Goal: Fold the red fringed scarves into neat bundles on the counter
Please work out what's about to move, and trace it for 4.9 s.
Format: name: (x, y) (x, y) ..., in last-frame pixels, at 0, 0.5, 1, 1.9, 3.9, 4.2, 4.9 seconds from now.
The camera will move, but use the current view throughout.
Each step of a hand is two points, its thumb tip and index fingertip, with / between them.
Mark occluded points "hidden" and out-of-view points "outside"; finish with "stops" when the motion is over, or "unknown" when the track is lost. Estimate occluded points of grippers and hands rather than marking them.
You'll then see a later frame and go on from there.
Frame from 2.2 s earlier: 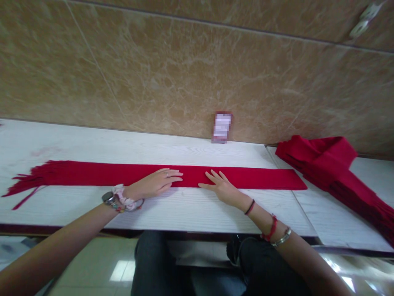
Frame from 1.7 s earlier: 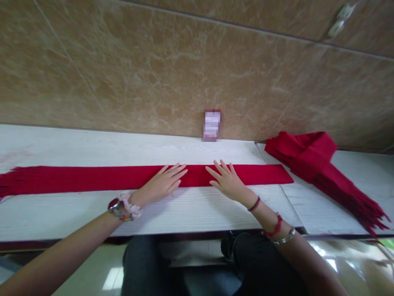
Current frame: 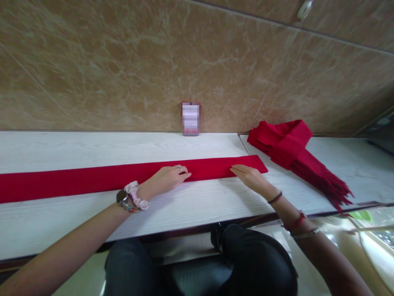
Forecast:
left hand: (184, 176)/(190, 176) (183, 179)/(189, 181) (189, 186)/(197, 175) (142, 192)/(149, 177) (18, 199)/(21, 185) unknown
right hand: (236, 174)/(228, 171) (228, 175)/(222, 175) (210, 181)/(203, 170) (185, 182)/(182, 169) (76, 209)/(76, 192) (120, 197)/(118, 181) (202, 180)/(198, 167)

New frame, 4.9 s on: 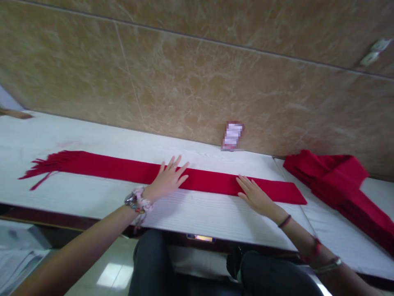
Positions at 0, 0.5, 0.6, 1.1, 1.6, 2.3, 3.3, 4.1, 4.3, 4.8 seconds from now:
left hand: (183, 177)/(186, 165) (202, 187)/(207, 177) (208, 186)/(210, 177) (227, 193)/(233, 184) (239, 192)/(244, 184) (223, 190)/(228, 181) (211, 182)/(215, 173) (228, 190)/(231, 180) (230, 189)/(234, 179) (232, 188)/(236, 179)
right hand: (238, 195)/(234, 181) (274, 197)/(270, 184) (271, 195)/(269, 182) (281, 194)/(276, 184) (278, 190)/(273, 181) (279, 185)/(275, 182) (263, 187)/(256, 178) (281, 187)/(277, 178) (265, 185)/(260, 174) (285, 186)/(284, 177)

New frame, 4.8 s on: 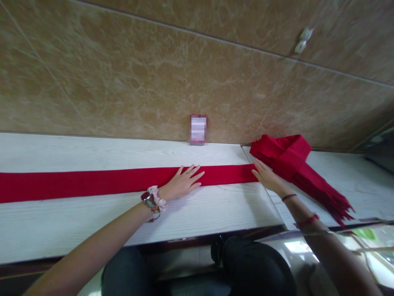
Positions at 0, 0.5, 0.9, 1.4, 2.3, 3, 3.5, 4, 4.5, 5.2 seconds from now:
left hand: (201, 184)/(205, 174) (205, 184)/(210, 175) (193, 189)/(198, 177) (135, 190)/(142, 177) (58, 197)/(78, 187) outside/(23, 197) outside/(10, 198) outside/(7, 197) (45, 191)/(58, 181) (90, 188)/(97, 172)
right hand: (252, 171)/(251, 162) (249, 170)/(246, 164) (222, 171)/(217, 167) (181, 176)/(176, 166) (138, 194)/(132, 186) (97, 195)/(99, 197) (91, 195)/(92, 195) (90, 198)/(83, 198) (86, 208)/(81, 195) (209, 175)/(204, 167)

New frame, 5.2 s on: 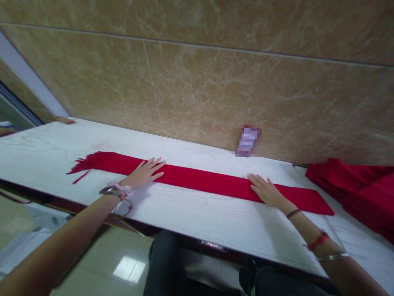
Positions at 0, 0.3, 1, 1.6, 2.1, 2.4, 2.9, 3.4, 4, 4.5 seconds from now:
red fringed scarf: (195, 180) (195, 180) (195, 180) (195, 180) (192, 175) (193, 173) (194, 171) (203, 169) stops
left hand: (158, 174)/(163, 163) (189, 171)/(191, 160) (219, 164)/(222, 154) (220, 172)/(224, 161) (234, 195)/(243, 187) (240, 196)/(249, 193) (241, 194)/(249, 191) (252, 181)/(258, 177) (233, 173)/(236, 172) (239, 191)/(235, 188)
right hand: (253, 188)/(247, 179) (274, 182)/(271, 171) (258, 161)/(255, 150) (252, 174)/(248, 164) (292, 194)/(289, 189) (301, 191)/(299, 186) (312, 190)/(311, 186) unknown

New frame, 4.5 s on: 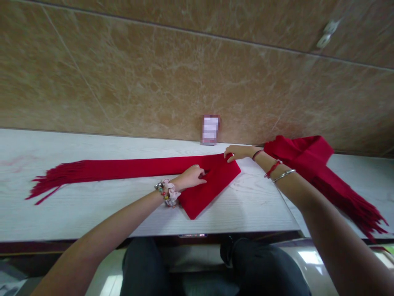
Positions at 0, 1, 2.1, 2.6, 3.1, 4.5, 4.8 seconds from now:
left hand: (206, 180)/(203, 178) (199, 181)/(195, 166) (141, 168)/(142, 159) (111, 164)/(112, 153) (73, 170)/(75, 162) (78, 179)/(87, 182) (98, 176)/(107, 166)
right hand: (228, 162)/(225, 160) (216, 169)/(208, 161) (183, 175)/(179, 165) (165, 170)/(162, 160) (156, 175)/(152, 166) (123, 181)/(117, 179) (115, 184)/(112, 176)

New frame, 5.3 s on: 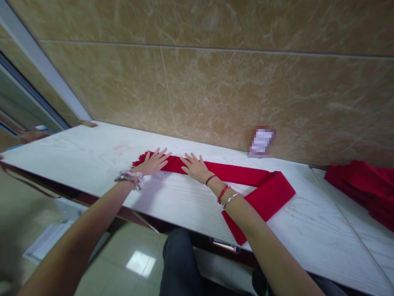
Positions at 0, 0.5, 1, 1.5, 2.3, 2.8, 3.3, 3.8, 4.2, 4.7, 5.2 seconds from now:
left hand: (167, 163)/(171, 156) (164, 153)/(162, 147) (199, 164)/(201, 157) (268, 196)/(267, 192) (287, 218)/(288, 218) (284, 226)/(286, 226) (291, 228)/(296, 216) (287, 229)/(300, 222) (280, 227)/(288, 216) (282, 226)/(290, 218) (273, 210)/(279, 196)
right hand: (182, 170)/(181, 161) (227, 172)/(226, 161) (274, 187)/(270, 176) (312, 201)/(302, 197) (314, 203)/(303, 203) (317, 204)/(308, 203) (309, 202)/(300, 197) (304, 190)/(297, 177) (304, 185)/(299, 175) (310, 193)/(305, 181) (298, 184)/(297, 171)

